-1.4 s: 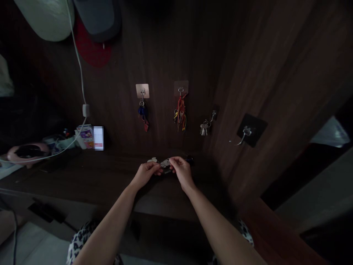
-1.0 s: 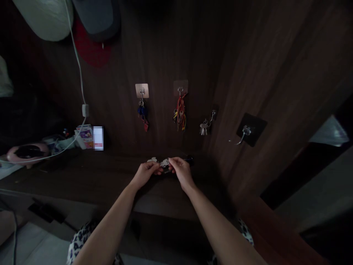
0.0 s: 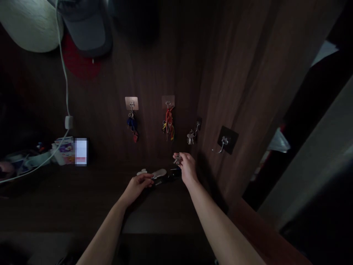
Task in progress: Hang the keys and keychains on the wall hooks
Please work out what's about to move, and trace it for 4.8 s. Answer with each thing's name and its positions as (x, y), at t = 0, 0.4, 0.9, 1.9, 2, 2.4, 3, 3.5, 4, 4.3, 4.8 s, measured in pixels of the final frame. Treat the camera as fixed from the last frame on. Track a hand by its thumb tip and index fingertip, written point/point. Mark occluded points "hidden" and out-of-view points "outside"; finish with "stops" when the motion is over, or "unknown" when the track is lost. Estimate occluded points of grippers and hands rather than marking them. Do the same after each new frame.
small silver keys: (178, 160) (184, 152) (188, 136) stops
right hand: (180, 153)/(180, 154) (183, 146)/(186, 144) (189, 134)/(187, 134) (192, 137)/(189, 136) (191, 138)/(190, 138) (188, 143)/(192, 144) (189, 154)/(192, 155) (179, 168)/(180, 165) (180, 172)/(177, 168) (182, 172)/(178, 166) (180, 174)/(177, 164)

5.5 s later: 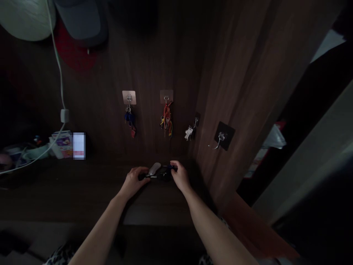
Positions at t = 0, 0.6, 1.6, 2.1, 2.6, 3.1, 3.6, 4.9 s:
blue key with black fob: (169, 170) (168, 171) (164, 170) (160, 167) (156, 171) (152, 169) (154, 174) (152, 174)
black-headed key bunch: (161, 175) (159, 177) (157, 183) stops
keychain with white charm and gray tag: (153, 169) (149, 171) (138, 166) stops
left hand: (148, 179)/(149, 170) (146, 177)/(146, 171) (148, 176)/(150, 175) (154, 177)/(153, 174) (151, 173)/(150, 173) (148, 168)/(148, 171) stops
right hand: (173, 171)/(170, 162) (171, 170)/(167, 164) (168, 166)/(168, 165) (164, 166)/(165, 164) (163, 165)/(163, 162) (155, 169)/(151, 166) (157, 167)/(154, 170) (154, 172)/(150, 170)

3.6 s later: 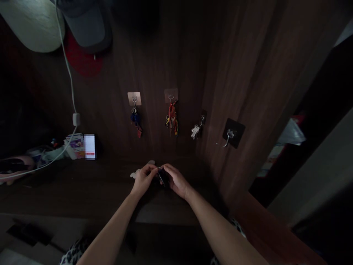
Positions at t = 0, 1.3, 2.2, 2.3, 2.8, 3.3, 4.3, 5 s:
blue key with black fob: (161, 173) (159, 174) (160, 172) (160, 173) (159, 173) (160, 176) (174, 166) (192, 157)
left hand: (157, 169)/(157, 172) (156, 170)/(155, 171) (154, 168)/(154, 169) (154, 168)/(154, 170) (154, 168)/(153, 169) (156, 168)/(156, 170) (150, 165)/(151, 167) (150, 165)/(151, 168)
right hand: (164, 166)/(162, 170) (161, 171)/(157, 170) (164, 168)/(164, 171) (163, 170)/(161, 168) (161, 170)/(157, 167) (160, 171)/(158, 175) (177, 159)/(176, 160) (197, 152)/(197, 148)

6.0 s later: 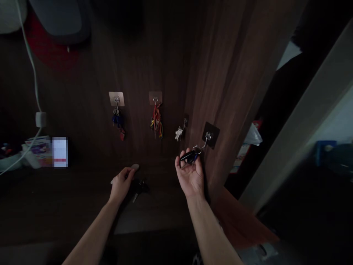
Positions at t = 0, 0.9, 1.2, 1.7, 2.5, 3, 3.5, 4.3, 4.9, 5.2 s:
blue key with black fob: (191, 156) (195, 160) (196, 159) (195, 158) (196, 159) (199, 158) stops
black-headed key bunch: (140, 188) (140, 188) (140, 188) (140, 188) (140, 188) (140, 188) (140, 188) (141, 188) (146, 183) (143, 186)
left hand: (134, 170)/(135, 173) (135, 170)/(135, 173) (135, 170)/(135, 173) (134, 170)/(135, 173) (135, 170)/(135, 173) (135, 170)/(135, 173) (133, 169)/(135, 175) (127, 169)/(131, 175) (138, 179)/(143, 176) (140, 181)/(146, 176)
right hand: (198, 156)/(196, 152) (188, 165)/(189, 160) (186, 164)/(192, 164) (184, 165)/(191, 164) (183, 165)/(188, 165) (172, 166)/(175, 166) (152, 175)/(151, 174) (143, 189)/(138, 186) (150, 185)/(146, 180) (148, 185)/(146, 177)

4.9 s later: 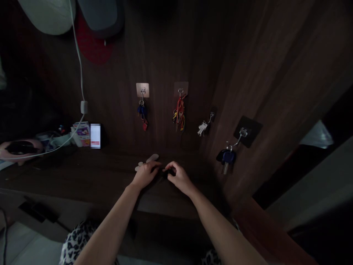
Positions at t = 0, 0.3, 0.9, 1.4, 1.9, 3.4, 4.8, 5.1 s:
black-headed key bunch: (167, 173) (165, 175) (166, 178) (165, 181) (174, 172) (213, 163) (219, 163) (219, 163)
left hand: (158, 168)/(163, 165) (161, 170)/(167, 167) (157, 162)/(157, 165) (159, 164)/(158, 168) (152, 157)/(155, 163) (153, 159)/(154, 165) (150, 157)/(152, 163) (143, 155)/(145, 157)
right hand: (170, 175)/(166, 170) (169, 175)/(167, 167) (166, 166)/(162, 167) (160, 171)/(160, 173) (172, 161)/(169, 163) (221, 154)/(218, 149) (183, 161)/(183, 159) (179, 161)/(179, 161)

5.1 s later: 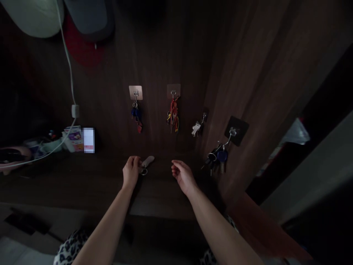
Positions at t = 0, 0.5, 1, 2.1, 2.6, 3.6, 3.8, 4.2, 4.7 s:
keychain with white charm and gray tag: (145, 163) (144, 164) (146, 164) (153, 175) (157, 176) (157, 177) (159, 175) (162, 172) (174, 165)
left hand: (137, 157)/(140, 160) (138, 162)/(139, 163) (151, 172)/(151, 169) (156, 170)/(158, 169) (154, 166)/(155, 167) (153, 164)/(155, 169) (152, 163)/(157, 164) (154, 166)/(157, 170) (154, 166)/(156, 169)
right hand: (174, 162)/(174, 162) (174, 162)/(173, 162) (168, 165)/(167, 166) (159, 168)/(159, 171) (160, 167)/(159, 169) (163, 165)/(162, 169) (164, 164)/(164, 167) (169, 161)/(166, 161) (185, 157)/(180, 155)

